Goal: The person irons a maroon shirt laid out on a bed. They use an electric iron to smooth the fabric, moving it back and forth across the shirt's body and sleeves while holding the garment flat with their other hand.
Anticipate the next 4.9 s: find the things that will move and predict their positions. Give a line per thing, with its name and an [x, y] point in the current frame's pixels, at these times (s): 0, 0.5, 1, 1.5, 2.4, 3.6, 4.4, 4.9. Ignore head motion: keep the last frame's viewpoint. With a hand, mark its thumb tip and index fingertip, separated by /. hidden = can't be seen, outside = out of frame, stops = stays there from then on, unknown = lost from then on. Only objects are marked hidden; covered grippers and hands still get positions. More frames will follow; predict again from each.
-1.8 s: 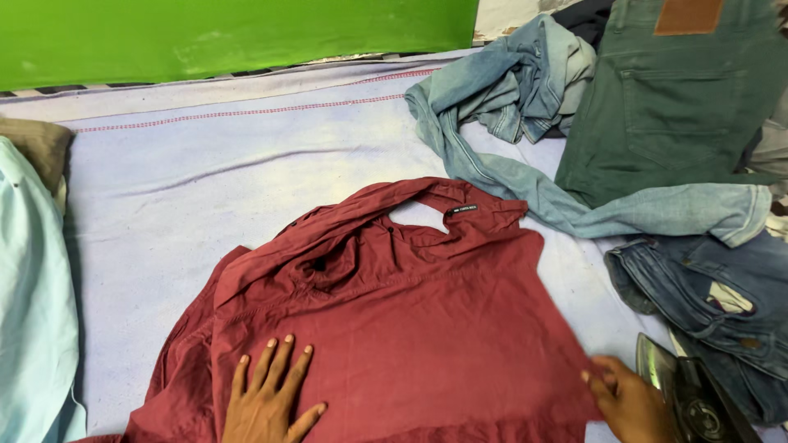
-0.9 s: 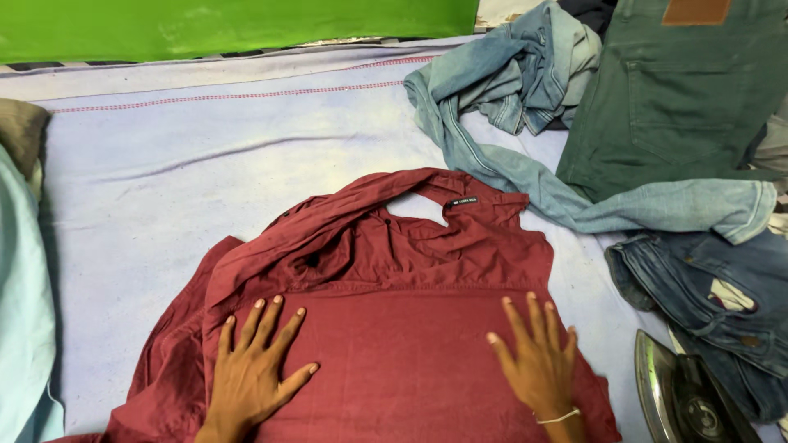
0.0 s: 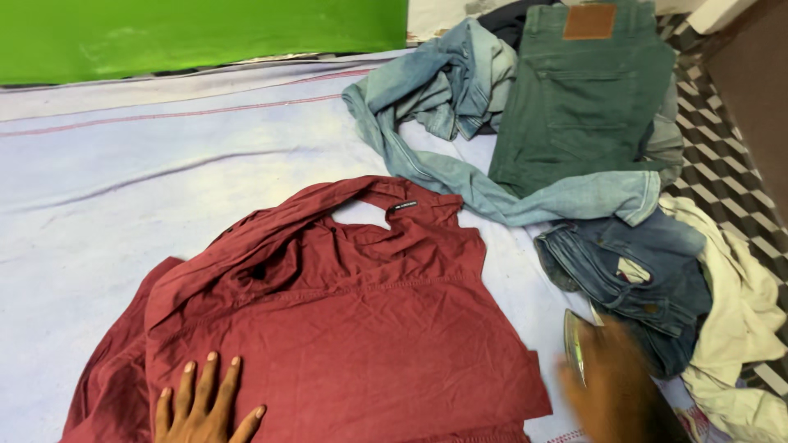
electric iron: [603, 373] [581, 362] [354, 377] [379, 363] [422, 361] [466, 354] [492, 353] [501, 347]
left hand: [262, 406]/[236, 357] [253, 404]/[220, 360] [333, 334]/[326, 303] [347, 342]/[331, 304] [355, 341]/[331, 297] [360, 343]/[337, 301] stops
right hand: [561, 359]/[571, 328] [596, 367]/[604, 370] [370, 349]/[380, 334] [392, 328]/[404, 321] [425, 327]/[437, 318] [462, 321]/[473, 317] [486, 317]/[500, 310] [496, 312]/[511, 306]

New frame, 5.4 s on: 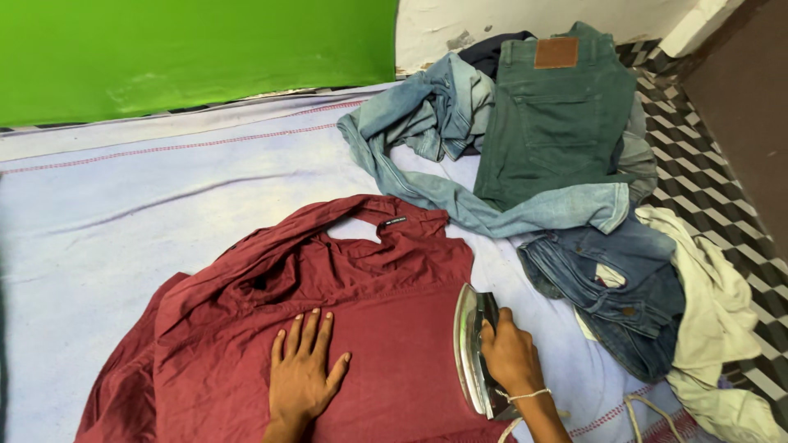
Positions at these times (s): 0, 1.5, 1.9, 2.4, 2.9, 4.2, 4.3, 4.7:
electric iron: [481, 351] [426, 363] [453, 360] [464, 358] [438, 390] [225, 391] [225, 392] [209, 391]
left hand: [346, 355]/[326, 314] [387, 359]/[383, 324] [400, 364]/[384, 322] [398, 365]/[379, 321] [333, 398]/[314, 353] outside stops
right hand: [486, 325]/[500, 325] [429, 338]/[441, 336] [454, 332]/[468, 329] [468, 335]/[482, 333] [441, 382]/[441, 357] [216, 379]/[225, 358] [218, 387]/[223, 368] [206, 381]/[214, 363]

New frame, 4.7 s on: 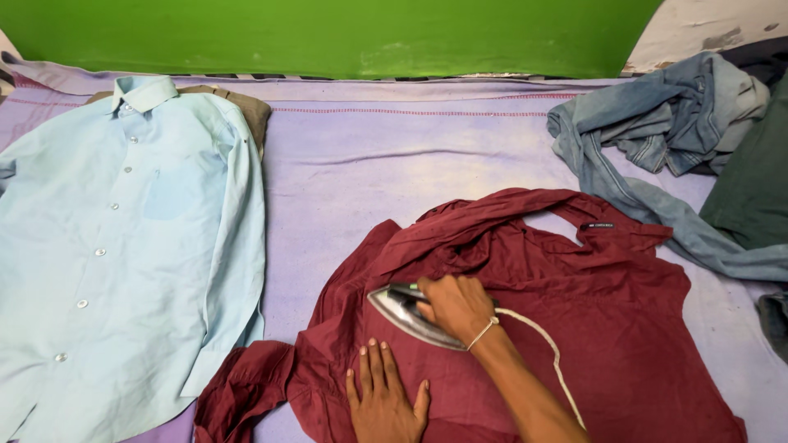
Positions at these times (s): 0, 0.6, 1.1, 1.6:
electric iron: [421, 314] [424, 317] [410, 310] [427, 340]
left hand: [425, 381]/[381, 344] [421, 382]/[378, 345] [421, 382]/[378, 346] [370, 364]/[337, 343]
right hand: [422, 305]/[427, 293] [424, 310]/[423, 299] [406, 301]/[416, 288] [425, 339]/[422, 326]

